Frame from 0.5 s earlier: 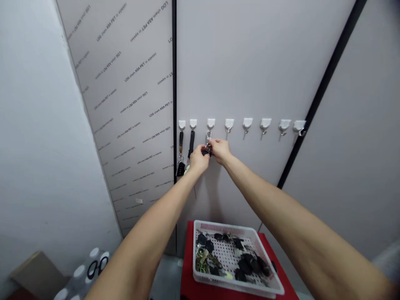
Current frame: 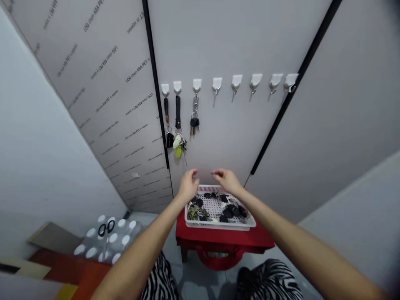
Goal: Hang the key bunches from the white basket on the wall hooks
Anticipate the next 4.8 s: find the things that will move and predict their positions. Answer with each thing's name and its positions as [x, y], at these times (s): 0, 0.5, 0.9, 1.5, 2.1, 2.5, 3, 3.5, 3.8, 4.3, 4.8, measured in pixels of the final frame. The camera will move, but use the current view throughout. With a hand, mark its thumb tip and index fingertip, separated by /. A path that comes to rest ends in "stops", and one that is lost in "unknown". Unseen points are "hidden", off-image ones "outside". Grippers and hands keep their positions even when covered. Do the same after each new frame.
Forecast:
silver and black keys on clip: [211, 196] [211, 196] [207, 195] [216, 195] [216, 194] [215, 177] [217, 114] [212, 117] stops
left hand: [197, 180]/[198, 171] [200, 197]/[203, 198] [201, 191]/[203, 192] [214, 198]/[212, 189] [216, 185]/[219, 186] [215, 160]/[217, 161] [218, 119]/[220, 108] [210, 140]/[209, 129] [209, 195]/[210, 186] [206, 203]/[208, 195] [211, 205]/[213, 199]
right hand: [214, 175]/[210, 174] [212, 200]/[208, 195] [214, 200]/[207, 191] [218, 188]/[218, 190] [219, 190]/[218, 195] [217, 167]/[213, 168] [217, 94]/[216, 98] [219, 121]/[217, 119] [228, 191]/[223, 189] [225, 207]/[219, 200] [235, 193]/[230, 191]

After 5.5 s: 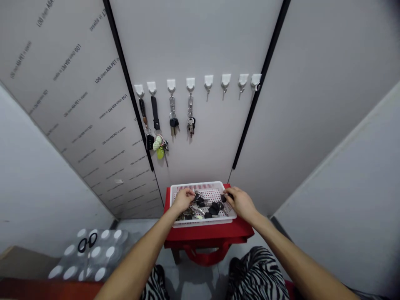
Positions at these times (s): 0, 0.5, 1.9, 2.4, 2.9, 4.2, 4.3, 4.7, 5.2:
ring of black-headed keys: [199, 200] [199, 198] [208, 98] [208, 104] stops
small ring of black-headed keys: hidden hidden [193, 191] [193, 191] [194, 196] [202, 183] [211, 163] [226, 106] [222, 106]
left hand: [193, 197]/[196, 196] [197, 191]/[196, 187] [206, 100]/[204, 96] [197, 153]/[198, 146] [188, 200]/[192, 194] [200, 174]/[201, 173] [208, 159]/[209, 158] [229, 113]/[229, 103] [219, 134]/[219, 126]
right hand: [226, 196]/[222, 194] [203, 199]/[199, 198] [212, 87]/[210, 87] [213, 137]/[210, 136] [200, 199]/[194, 191] [206, 174]/[204, 178] [214, 153]/[213, 157] [232, 91]/[231, 95] unknown

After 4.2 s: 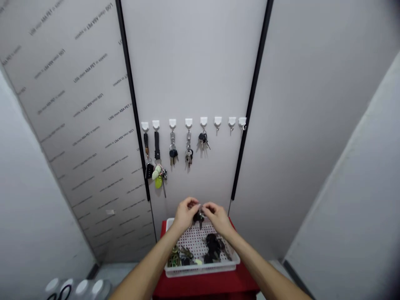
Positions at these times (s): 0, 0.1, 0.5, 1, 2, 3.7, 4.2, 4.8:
small ring of black-headed keys: [199, 217] [208, 195] [220, 142] [217, 140] stops
keys with large black heads: [212, 242] [212, 242] [212, 242] [212, 242] [209, 239] [230, 140] stops
left hand: [198, 207]/[199, 206] [205, 191]/[206, 190] [222, 150]/[222, 141] [214, 167]/[214, 159] [199, 239]/[204, 236] [224, 167]/[224, 156] [201, 250]/[207, 243] [204, 260]/[208, 247]
right hand: [203, 208]/[201, 212] [211, 186]/[210, 189] [223, 132]/[223, 135] unknown

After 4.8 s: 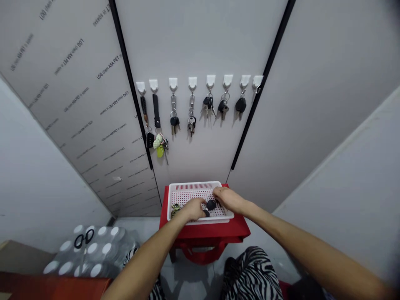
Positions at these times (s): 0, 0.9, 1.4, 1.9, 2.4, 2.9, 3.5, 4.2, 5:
black fob with brown strap: [147, 124] [147, 124] [147, 124] [147, 124] [147, 124] [143, 113] [131, 89] [180, 185] [186, 193]
key bunch with green charms: [159, 137] [159, 137] [159, 137] [159, 137] [159, 137] [158, 134] [139, 100] [186, 193] [200, 197]
black keys on silver clip: [174, 118] [174, 118] [174, 118] [174, 118] [174, 118] [174, 118] [174, 118] [174, 118] [169, 100]
silver and black keys on clip: [192, 119] [192, 119] [192, 119] [192, 119] [192, 119] [190, 118] [189, 85] [201, 193] hidden
ring of black-headed keys: [209, 104] [209, 104] [209, 104] [209, 104] [209, 104] [209, 104] [209, 104] [209, 104] [217, 80]
black and silver key bunch: [211, 205] [230, 163] [261, 101] [252, 104] stops
left hand: [203, 215]/[207, 206] [225, 163]/[227, 161] [261, 109]/[265, 98] [227, 135]/[229, 126] [189, 118]/[166, 87] [157, 123]/[135, 110] [133, 83]/[134, 84] [186, 179]/[188, 178] [164, 81]/[167, 82]
right hand: [216, 197]/[216, 200] [237, 153]/[234, 152] [269, 89]/[266, 87] [264, 104]/[263, 102] [190, 114]/[211, 75] [187, 116]/[195, 110] [192, 73]/[190, 83] [200, 177]/[201, 181] [216, 78]/[214, 78]

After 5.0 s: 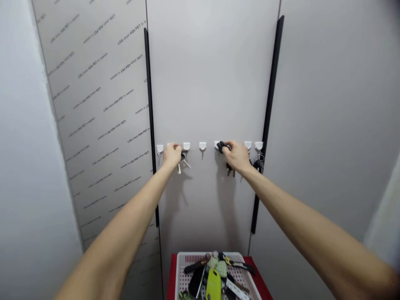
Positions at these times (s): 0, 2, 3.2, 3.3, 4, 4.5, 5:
small ring of black-headed keys: [231, 167] [238, 161] hidden hidden hidden hidden hidden
black and silver key bunch: [258, 165] [271, 150] hidden hidden hidden hidden hidden
left hand: [180, 148]/[181, 148] [242, 157]/[242, 163] [217, 278]/[217, 282] [212, 268]/[210, 269] [189, 181]/[199, 208] [194, 261]/[191, 262] [195, 256]/[198, 252]
right hand: [223, 148]/[220, 146] [262, 148]/[265, 153] [225, 255]/[231, 258] [220, 263]/[230, 265] [209, 184]/[208, 210] [203, 241]/[213, 263] [199, 260]/[194, 259]

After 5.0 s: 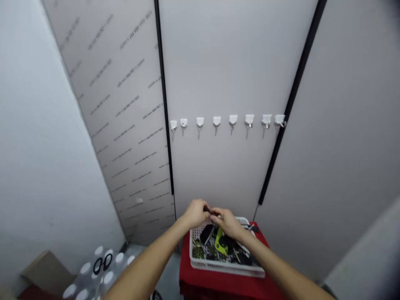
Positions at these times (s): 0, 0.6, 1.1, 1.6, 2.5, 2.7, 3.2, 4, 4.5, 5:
black fob with brown strap: [207, 223] [172, 155] [175, 156] [174, 152] stops
key bunch with green charms: [221, 240] [221, 240] [221, 240] [221, 240] [221, 236] [219, 239] [213, 217] [204, 211] [191, 164] [187, 152]
left hand: [208, 213]/[210, 211] [173, 133]/[171, 132] [170, 137]/[170, 136] [174, 161]/[175, 156] [218, 225]/[222, 235] [218, 219]/[223, 225] [207, 215]/[211, 206] [208, 199]/[209, 197] [192, 153]/[190, 154] [186, 139]/[183, 142]
right hand: [210, 216]/[206, 216] [172, 140]/[172, 145] [170, 140]/[171, 145] [187, 176]/[186, 175] [230, 229]/[228, 232] [228, 235]/[221, 237] [222, 212]/[216, 199] [209, 178]/[213, 175] [184, 131]/[186, 131] unknown

